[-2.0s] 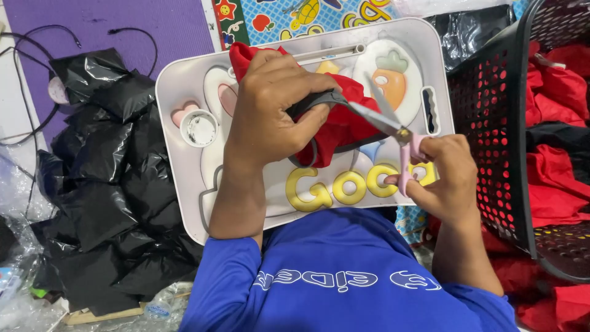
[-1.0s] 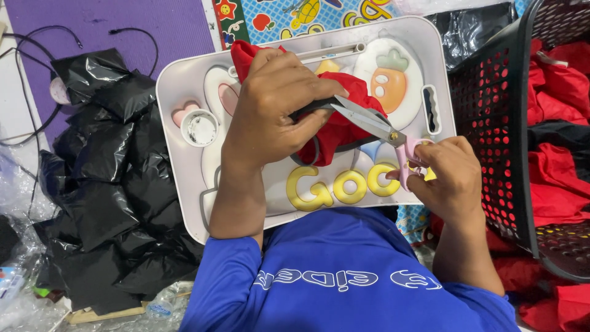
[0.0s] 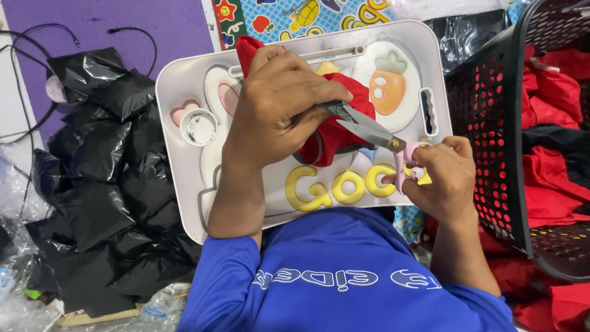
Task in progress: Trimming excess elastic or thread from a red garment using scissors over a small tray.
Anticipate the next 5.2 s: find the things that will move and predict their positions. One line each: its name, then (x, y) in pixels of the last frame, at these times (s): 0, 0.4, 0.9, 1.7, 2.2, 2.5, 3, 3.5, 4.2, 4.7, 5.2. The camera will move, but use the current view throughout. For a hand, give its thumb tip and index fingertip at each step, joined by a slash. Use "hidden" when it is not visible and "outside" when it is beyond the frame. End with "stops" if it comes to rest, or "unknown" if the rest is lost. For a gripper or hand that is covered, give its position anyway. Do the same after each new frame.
red garment with gray elastic trim: (330, 126) (330, 127) (333, 126) (332, 116) (329, 116) (330, 115) (326, 113) (329, 114) (325, 121) stops
pink-handled scissors: (396, 144) (397, 141) (399, 139) (406, 123) (410, 123) (411, 122) (411, 127) (424, 128) (400, 134) stops
left hand: (331, 99)/(345, 95) (334, 98)/(344, 93) (330, 98)/(341, 95) (314, 94)/(321, 80) (310, 96)/(312, 80) (311, 95)/(313, 81) (313, 84)/(313, 86) (327, 83)/(318, 81) (315, 87)/(322, 88) (316, 87)/(318, 93) (311, 84)/(318, 95)
right hand: (388, 164)/(416, 161) (384, 165)/(417, 159) (389, 160)/(419, 159) (418, 151)/(432, 161) (423, 151)/(435, 157) (419, 160)/(434, 157) (418, 162)/(425, 155) (402, 165)/(439, 152) (389, 155)/(426, 155) (392, 154)/(427, 158) (399, 149)/(425, 159)

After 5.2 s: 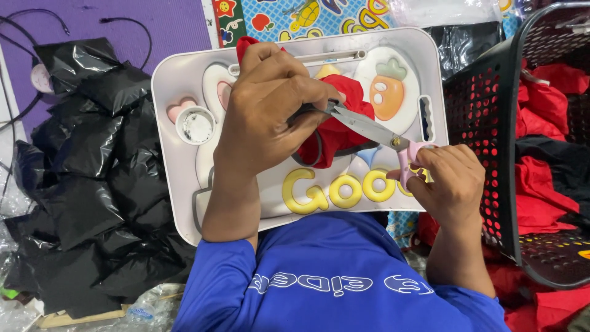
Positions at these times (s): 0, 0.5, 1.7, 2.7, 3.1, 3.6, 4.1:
red garment with gray elastic trim: (330, 129) (333, 128) (335, 127) (330, 125) (328, 124) (329, 126) (321, 117)
pink-handled scissors: (397, 142) (420, 139) (413, 138) (425, 118) (410, 128) (408, 126) hidden
left hand: (319, 89)/(327, 101) (316, 96)/(322, 99) (315, 108)/(314, 94) (325, 80)/(329, 88) (313, 80)/(328, 94) (322, 97)/(331, 89) (323, 89)/(323, 63)
right hand: (399, 156)/(424, 167) (390, 170)/(421, 156) (387, 165)/(423, 158) (411, 161)/(436, 154) (420, 159)/(433, 166) (413, 170)/(429, 163) (324, 95)/(339, 80)

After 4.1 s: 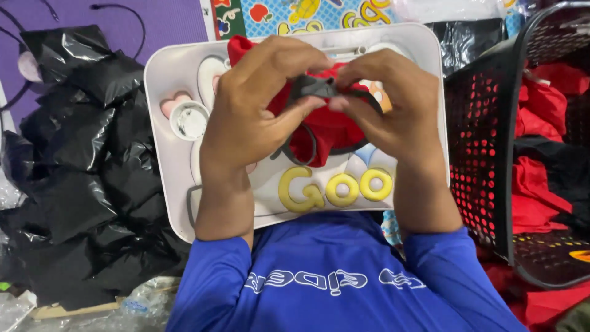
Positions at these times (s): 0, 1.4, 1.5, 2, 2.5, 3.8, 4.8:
red garment with gray elastic trim: (323, 120) (322, 102) (322, 103) (327, 99) (325, 93) (329, 98) (334, 97)
left hand: (325, 91)/(326, 65) (308, 70)/(321, 57) (311, 74)/(323, 60) (313, 64)/(322, 58) (315, 67)/(323, 59) (325, 79)/(322, 76) (314, 88)/(328, 77)
right hand: (326, 96)/(342, 81) (347, 79)/(345, 83) (351, 75)/(357, 82) (357, 75)/(351, 72) (343, 43)/(343, 51) (343, 67)/(341, 66) (353, 66)/(346, 54)

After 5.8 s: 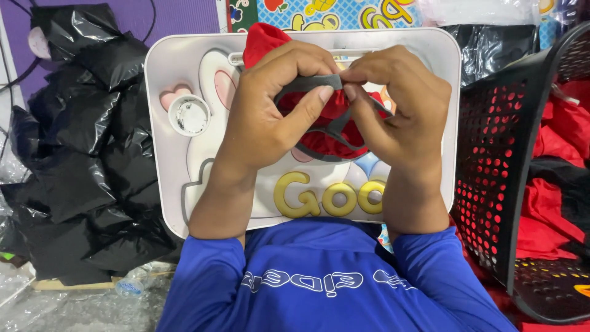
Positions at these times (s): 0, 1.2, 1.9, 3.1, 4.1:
red garment with gray elastic trim: (330, 113) (329, 117) (313, 123) (321, 126) (316, 149)
pink-handled scissors: hidden hidden (412, 133) (425, 143) (373, 143)
left hand: (327, 89)/(329, 88) (324, 95)/(327, 93) (309, 85)/(321, 80) (328, 86)/(331, 84) (334, 102)/(342, 101)
right hand: (351, 77)/(347, 78) (354, 83)/(352, 94) (426, 115)/(440, 114) (406, 196)/(405, 185) (355, 193)/(377, 166)

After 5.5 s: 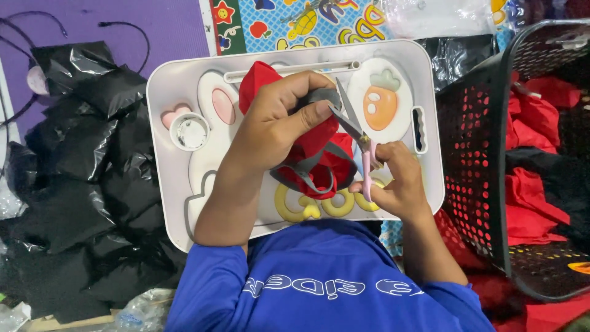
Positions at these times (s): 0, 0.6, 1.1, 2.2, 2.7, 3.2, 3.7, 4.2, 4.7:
red garment with gray elastic trim: (313, 143) (313, 144) (316, 146) (317, 136) (316, 126) (318, 116) (317, 108) (313, 112) (315, 104)
pink-handled scissors: (363, 139) (369, 136) (393, 125) (395, 134) stops
left hand: (331, 103)/(340, 101) (331, 101)/(339, 103) (332, 115)/(338, 111) (320, 107)/(321, 97) (314, 94)/(317, 87) (314, 89)/(318, 96) (300, 91)/(299, 102) (290, 97)/(289, 118) (264, 60)/(270, 58)
right hand: (350, 189)/(370, 161) (350, 170)/(374, 162) (373, 172)/(398, 147) (404, 156)/(417, 142) (334, 82)/(340, 84) (335, 82)/(343, 78) (357, 86)/(382, 98) (368, 83)/(369, 89) (395, 69)/(390, 65)

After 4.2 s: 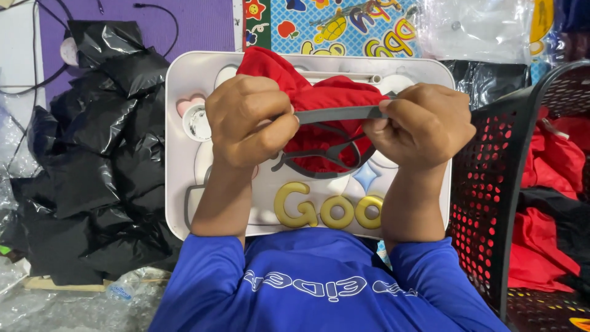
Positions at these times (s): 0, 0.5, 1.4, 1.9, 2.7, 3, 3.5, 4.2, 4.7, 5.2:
red garment with gray elastic trim: (323, 122) (327, 114) (325, 119) (328, 120) (334, 114) (336, 113) (336, 116) (332, 124) (332, 124) (336, 122)
left hand: (300, 104)/(296, 125) (282, 64)/(287, 63) (267, 75)/(272, 91) (287, 90)/(305, 82) (278, 70)/(276, 96) (264, 72)/(267, 102) (258, 79)/(268, 104) (261, 77)/(268, 95) (307, 94)/(318, 99) (299, 84)/(303, 85)
right hand: (383, 100)/(384, 107) (414, 90)/(409, 86) (411, 74)/(412, 78) (384, 76)/(381, 73) (400, 74)/(404, 90) (425, 77)/(425, 97) (420, 82)/(418, 86) (416, 78)/(411, 84) (364, 100)/(369, 72) (391, 69)/(394, 78)

